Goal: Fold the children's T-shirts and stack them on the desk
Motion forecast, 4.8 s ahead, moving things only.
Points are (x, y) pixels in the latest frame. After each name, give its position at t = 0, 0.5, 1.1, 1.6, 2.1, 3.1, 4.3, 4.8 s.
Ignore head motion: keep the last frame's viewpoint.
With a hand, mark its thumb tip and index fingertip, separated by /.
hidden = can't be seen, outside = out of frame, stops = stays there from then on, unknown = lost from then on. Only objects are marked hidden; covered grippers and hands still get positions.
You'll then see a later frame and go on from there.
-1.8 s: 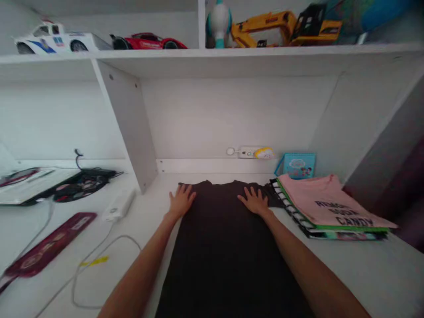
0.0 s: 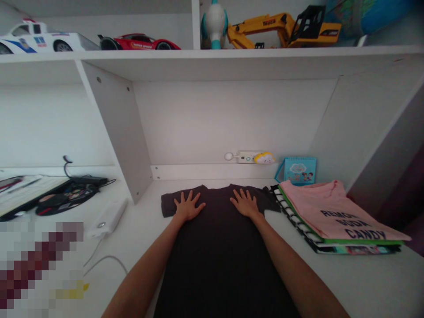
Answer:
dark T-shirt with tiger print: (219, 247) (220, 249) (225, 248) (223, 249) (224, 251) (244, 251) (233, 255) (233, 258)
left hand: (205, 205)/(200, 194) (209, 207)/(205, 197) (213, 230)/(207, 211) (170, 200)/(163, 198) (166, 201)/(166, 200) (218, 182)/(214, 178) (210, 199)/(210, 191) (215, 215)/(216, 204)
right hand: (231, 199)/(235, 191) (228, 235)/(229, 216) (276, 299)/(274, 260) (220, 312)/(216, 274) outside/(155, 313) (253, 313)/(244, 311) unknown

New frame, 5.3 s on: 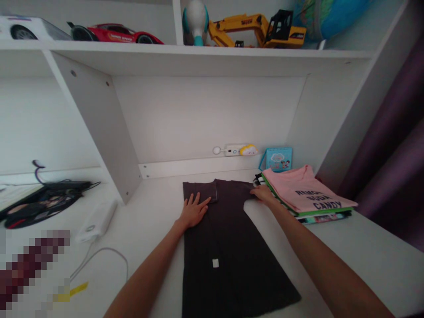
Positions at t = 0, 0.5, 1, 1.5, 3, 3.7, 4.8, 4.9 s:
dark T-shirt with tiger print: (225, 243) (219, 247) (220, 247) (217, 248) (215, 236) (215, 245) (224, 259) (225, 261)
left hand: (207, 207)/(209, 198) (206, 207)/(205, 195) (205, 206)/(202, 197) (206, 206)/(202, 197) (222, 206)/(219, 195) (218, 202)/(211, 192) unknown
right hand: (251, 192)/(253, 193) (215, 185)/(210, 181) (233, 222)/(234, 215) (273, 287)/(258, 280) (213, 189)/(214, 183) (221, 231)/(221, 211) unknown

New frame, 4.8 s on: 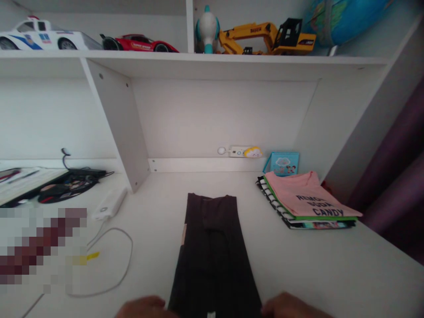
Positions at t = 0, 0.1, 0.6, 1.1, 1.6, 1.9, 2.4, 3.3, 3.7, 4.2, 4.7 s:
dark T-shirt with tiger print: (214, 244) (214, 245) (212, 222) (212, 215) (215, 220) (214, 220) (222, 228) stops

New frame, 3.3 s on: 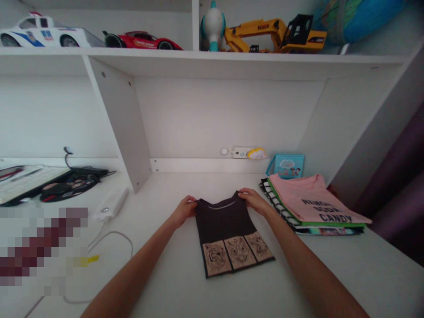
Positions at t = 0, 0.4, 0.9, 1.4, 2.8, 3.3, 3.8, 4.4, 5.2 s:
dark T-shirt with tiger print: (231, 234) (229, 233) (228, 233) (228, 235) (322, 196) (313, 197) (266, 176) (132, 222) (138, 217)
pink T-shirt with lettering: (313, 200) (313, 200) (313, 200) (313, 200) (313, 200) (307, 212) (267, 199) (125, 214) (174, 210)
green T-shirt: (308, 224) (308, 224) (308, 224) (308, 224) (308, 224) (316, 223) (266, 201) (130, 209) (158, 200)
black-and-white striped T-shirt: (280, 208) (280, 208) (280, 208) (280, 208) (280, 208) (282, 205) (270, 207) (128, 202) (151, 173)
black T-shirt with colorful print: (329, 231) (329, 231) (329, 231) (329, 231) (329, 231) (332, 230) (276, 203) (148, 206) (125, 172)
gray T-shirt with green stripes: hidden hidden hidden hidden hidden hidden (281, 201) (167, 188) (126, 142)
left hand: (198, 205)/(196, 203) (199, 202)/(199, 193) (216, 219)/(207, 197) (214, 240)/(205, 216) (301, 192)/(288, 186) (248, 235)/(245, 227) (174, 229)/(175, 219) (148, 223)/(142, 213) (149, 204)/(136, 196)
right hand: (238, 195)/(236, 195) (237, 198)/(233, 193) (228, 217)/(228, 200) (245, 240)/(243, 219) unknown

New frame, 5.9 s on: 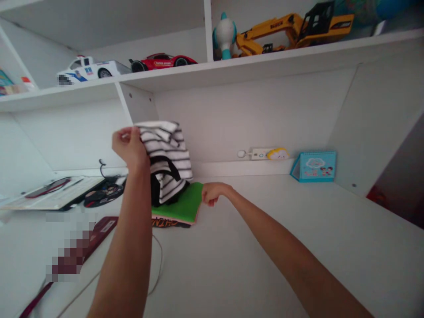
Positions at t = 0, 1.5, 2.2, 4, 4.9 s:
dark T-shirt with tiger print: (171, 223) (171, 223) (171, 223) (156, 164) (161, 192)
pink T-shirt with lettering: (197, 215) (173, 188) (179, 224) (376, 210) (302, 198)
green T-shirt: (182, 206) (171, 169) (189, 196) (176, 218) (180, 174)
black-and-white striped T-shirt: (167, 159) (202, 161) stops
left hand: (136, 131)/(132, 131) (149, 170)/(147, 169) (176, 193)/(173, 181) (124, 122)/(126, 132) (162, 147)/(162, 148)
right hand: (205, 203)/(203, 200) (201, 121)/(195, 126) (192, 215)/(187, 217) (405, 129)/(399, 126) (331, 160)/(328, 159)

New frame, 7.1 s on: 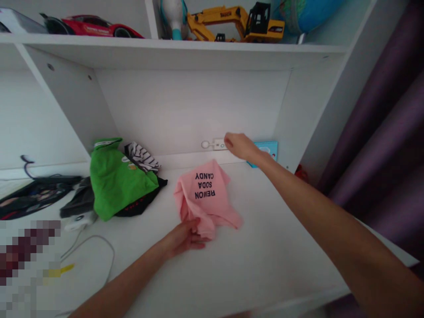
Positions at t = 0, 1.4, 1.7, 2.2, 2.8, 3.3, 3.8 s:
pink T-shirt with lettering: (205, 198) (208, 120) (213, 217) (217, 229) stops
left hand: (201, 219)/(208, 225) (75, 48)/(68, 45) (169, 143)/(167, 140) (201, 200)/(197, 189) (205, 215)/(201, 201) (201, 283)/(210, 280) (192, 281)/(200, 283)
right hand: (227, 147)/(224, 146) (377, 4)/(340, 12) (245, 131)/(239, 129) (221, 196)/(227, 185) (221, 203)/(224, 190) (260, 235)/(255, 233) (273, 254)/(264, 252)

